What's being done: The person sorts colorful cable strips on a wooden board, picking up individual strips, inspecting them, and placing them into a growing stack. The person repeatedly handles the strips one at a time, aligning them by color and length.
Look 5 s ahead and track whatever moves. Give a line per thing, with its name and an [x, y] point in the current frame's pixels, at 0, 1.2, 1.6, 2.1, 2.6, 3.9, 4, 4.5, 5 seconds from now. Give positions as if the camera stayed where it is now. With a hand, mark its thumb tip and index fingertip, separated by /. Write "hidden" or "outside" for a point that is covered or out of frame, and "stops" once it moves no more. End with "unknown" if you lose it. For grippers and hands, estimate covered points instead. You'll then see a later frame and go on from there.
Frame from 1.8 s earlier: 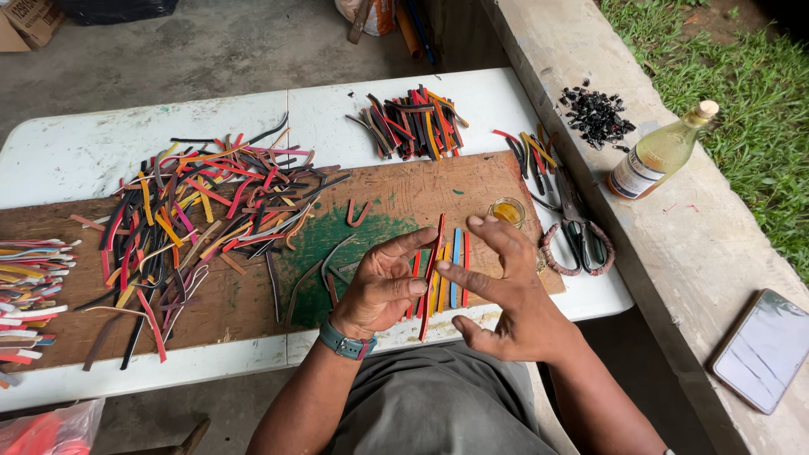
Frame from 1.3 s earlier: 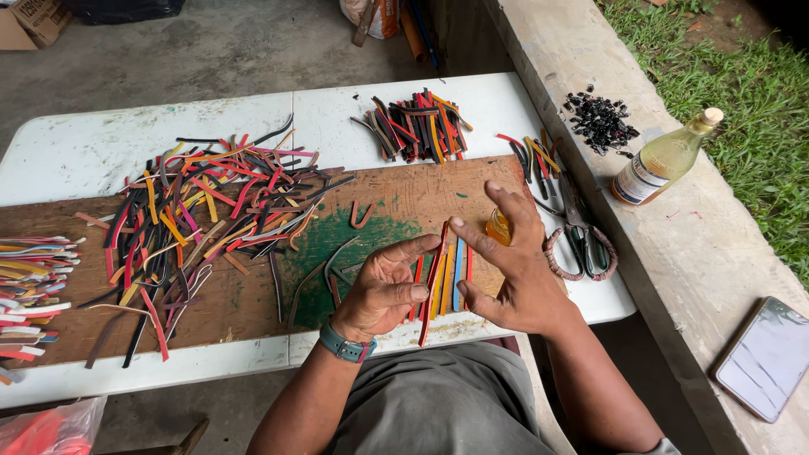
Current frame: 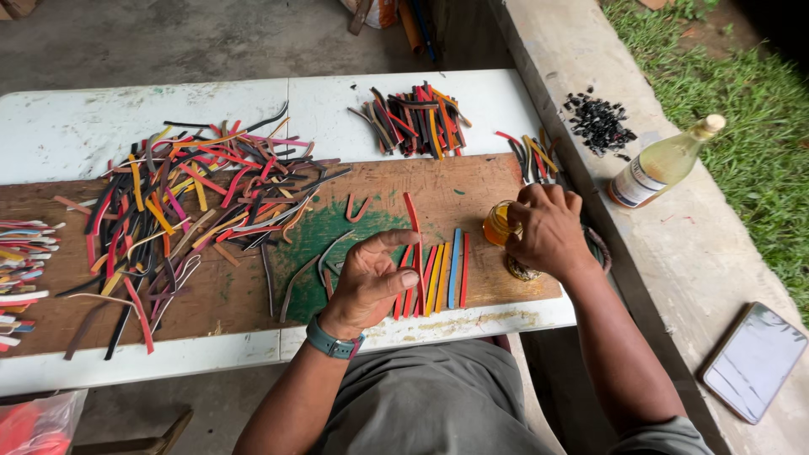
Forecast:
red strip: [417, 250] [408, 226] [417, 243] [423, 244] [428, 256] [388, 283] stops
pinkish-brown strip: [329, 284] [329, 284] [329, 284] [329, 284] [329, 284] [329, 284] [329, 284] [339, 343] [346, 354]
left hand: [412, 277]/[416, 240] [413, 271]/[406, 204] [412, 293]/[416, 224] [414, 296]/[420, 225] [413, 309]/[430, 232] [382, 305]/[383, 261] [384, 303]/[381, 259] [370, 258]/[363, 240] [326, 268]/[321, 256]
right hand: [514, 241]/[514, 221] [443, 358]/[431, 302] [449, 342]/[425, 292] [446, 359]/[431, 309] [445, 331]/[437, 284] [425, 286]/[403, 230] [418, 285]/[389, 232] [389, 295]/[383, 231] [385, 294]/[376, 239]

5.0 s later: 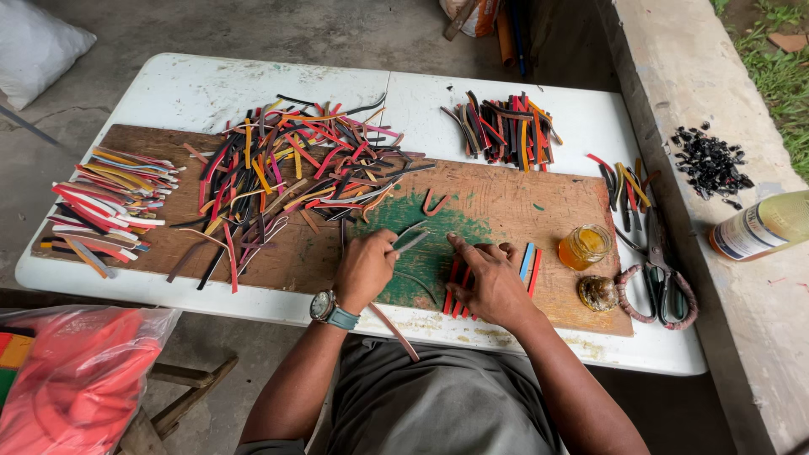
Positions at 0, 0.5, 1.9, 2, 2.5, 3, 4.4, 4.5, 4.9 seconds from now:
crimson strip: hidden hidden [488, 231] [499, 239] [522, 271] [521, 271] [511, 262] [511, 260] [503, 252]
left hand: [397, 252]/[395, 240] [345, 195]/[340, 190] [470, 232]/[475, 218] [479, 242]/[486, 225] [504, 269]/[520, 238] [501, 270]/[517, 239] [492, 258]/[501, 241] [488, 259]/[497, 241] [482, 254]/[488, 233]
right hand: [450, 289]/[452, 233] [451, 287]/[449, 233] [583, 282]/[592, 252] [585, 294]/[585, 251] [558, 305]/[552, 234] [543, 297]/[555, 229] [523, 326]/[515, 285] [521, 325]/[513, 279] [518, 327]/[514, 292]

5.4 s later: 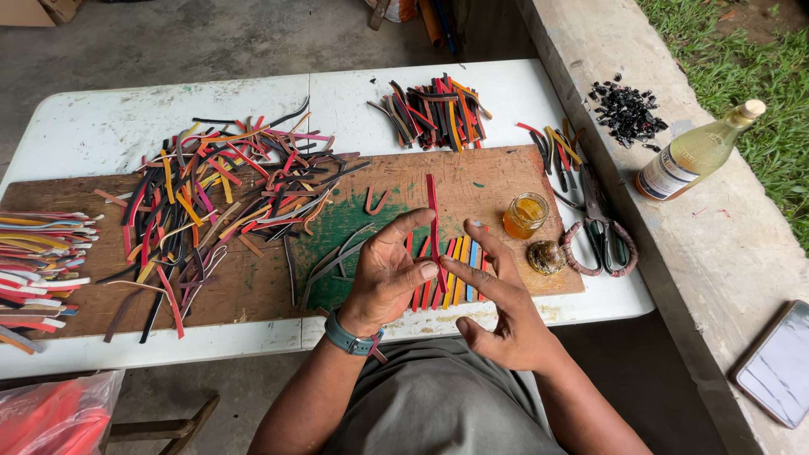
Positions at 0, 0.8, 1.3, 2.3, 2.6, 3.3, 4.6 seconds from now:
crimson strip: [434, 231] [440, 241] [436, 249] [390, 268] [387, 253] stops
left hand: [430, 266]/[431, 215] [431, 283]/[437, 218] [422, 295]/[431, 224] [399, 282]/[393, 250] [286, 207]/[281, 198] [280, 202]/[281, 200] [348, 212]/[349, 191]
right hand: [461, 327]/[444, 264] [461, 335]/[445, 295] [462, 292]/[456, 248] [517, 288]/[526, 246] [521, 287]/[531, 246] [555, 245]/[563, 219] [530, 241]/[531, 221]

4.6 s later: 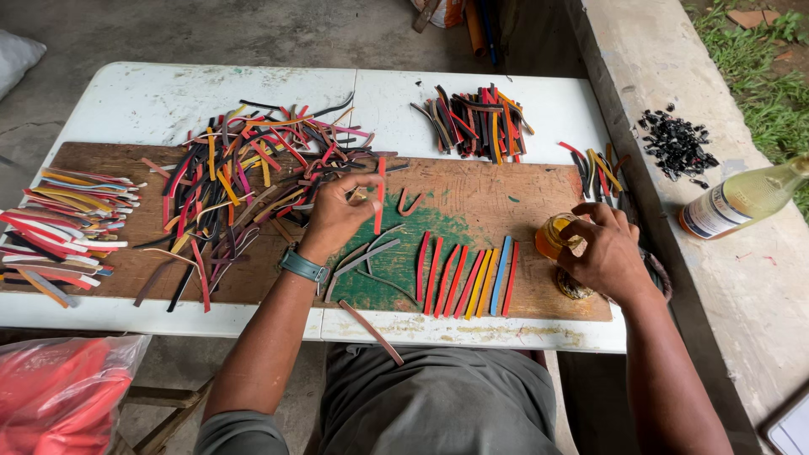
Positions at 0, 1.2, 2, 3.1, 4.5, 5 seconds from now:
orange-red strip: [380, 196] [481, 283] [476, 280] [470, 253] [467, 264] [439, 264]
left hand: [378, 207]/[381, 185] [467, 293]/[482, 247] [460, 289]/[475, 243] [461, 280]/[466, 228] [452, 297]/[465, 232] [426, 295]/[434, 234]
right hand: [561, 256]/[565, 236] [497, 296]/[500, 241] [496, 321]/[483, 271] [479, 327]/[476, 271] [493, 381]/[470, 334] [527, 275]/[525, 226]

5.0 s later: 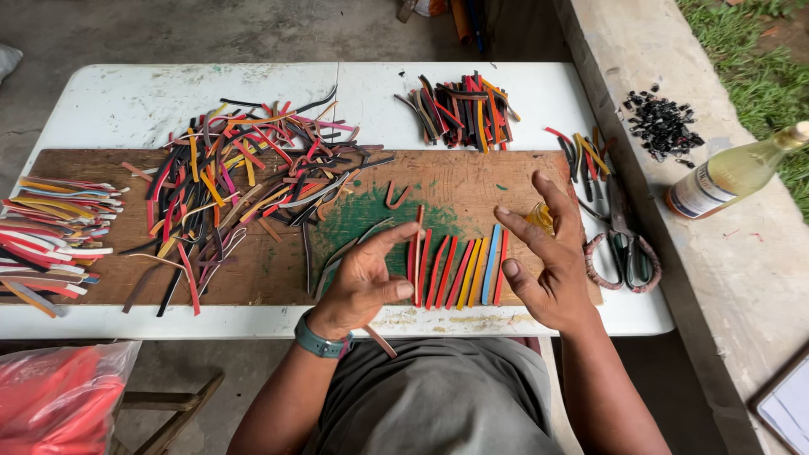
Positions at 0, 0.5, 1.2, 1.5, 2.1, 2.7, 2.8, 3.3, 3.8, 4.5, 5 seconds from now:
pink-red strip with bent tip: hidden hidden hidden hidden [279, 89] [337, 147] [367, 176] [446, 266] [438, 266] [434, 272] [453, 273]
left hand: [408, 287]/[414, 227] [394, 272]/[405, 236] [281, 151]/[279, 148] [317, 136]/[309, 135] [273, 102]/[270, 97] [336, 132]/[334, 103] [361, 156]/[365, 129] [446, 244]/[458, 212] [438, 243]/[451, 211] [431, 250]/[439, 223] [446, 268]/[457, 235]
right hand: [504, 262]/[501, 214] [533, 280]/[539, 240] [540, 267]/[552, 233] [560, 236]/[572, 201] [540, 244]/[548, 218] [544, 254]/[553, 226] [539, 254]/[546, 216] [484, 278]/[479, 222] [477, 293]/[469, 235] [550, 240]/[553, 209] [512, 271]/[505, 223]

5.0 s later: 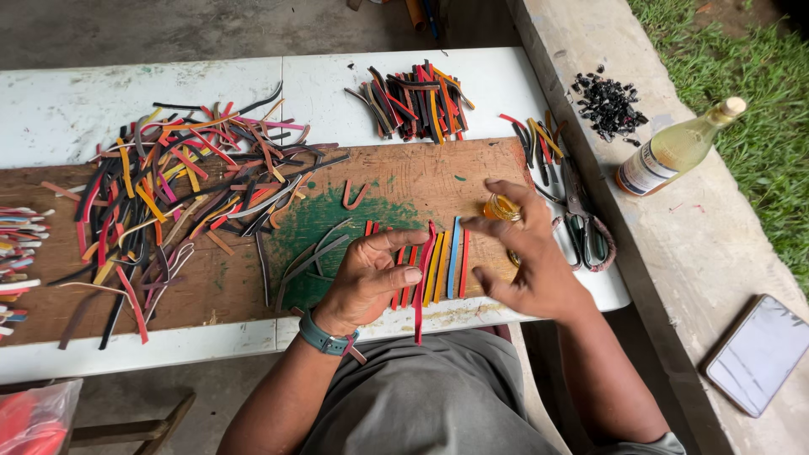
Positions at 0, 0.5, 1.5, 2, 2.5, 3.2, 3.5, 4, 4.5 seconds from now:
pink-red strip with bent tip: [422, 281] [417, 281] [404, 269] [418, 259] [420, 247] [416, 246] [413, 240] [429, 245] [421, 242]
left hand: [414, 276]/[424, 239] [410, 271]/[420, 233] [395, 261]/[399, 231] [410, 277]/[409, 226] [415, 269]/[413, 212] [411, 270]/[409, 224] [411, 272]/[407, 212] [424, 285]/[424, 224] [421, 274]/[413, 216]
right hand: [482, 275]/[472, 226] [458, 287]/[446, 236] [510, 244]/[515, 218] [500, 232]/[505, 208] [456, 337]/[427, 255] [447, 329]/[431, 276] [485, 268]/[491, 226] [508, 236]/[517, 204] [511, 257]/[508, 222]

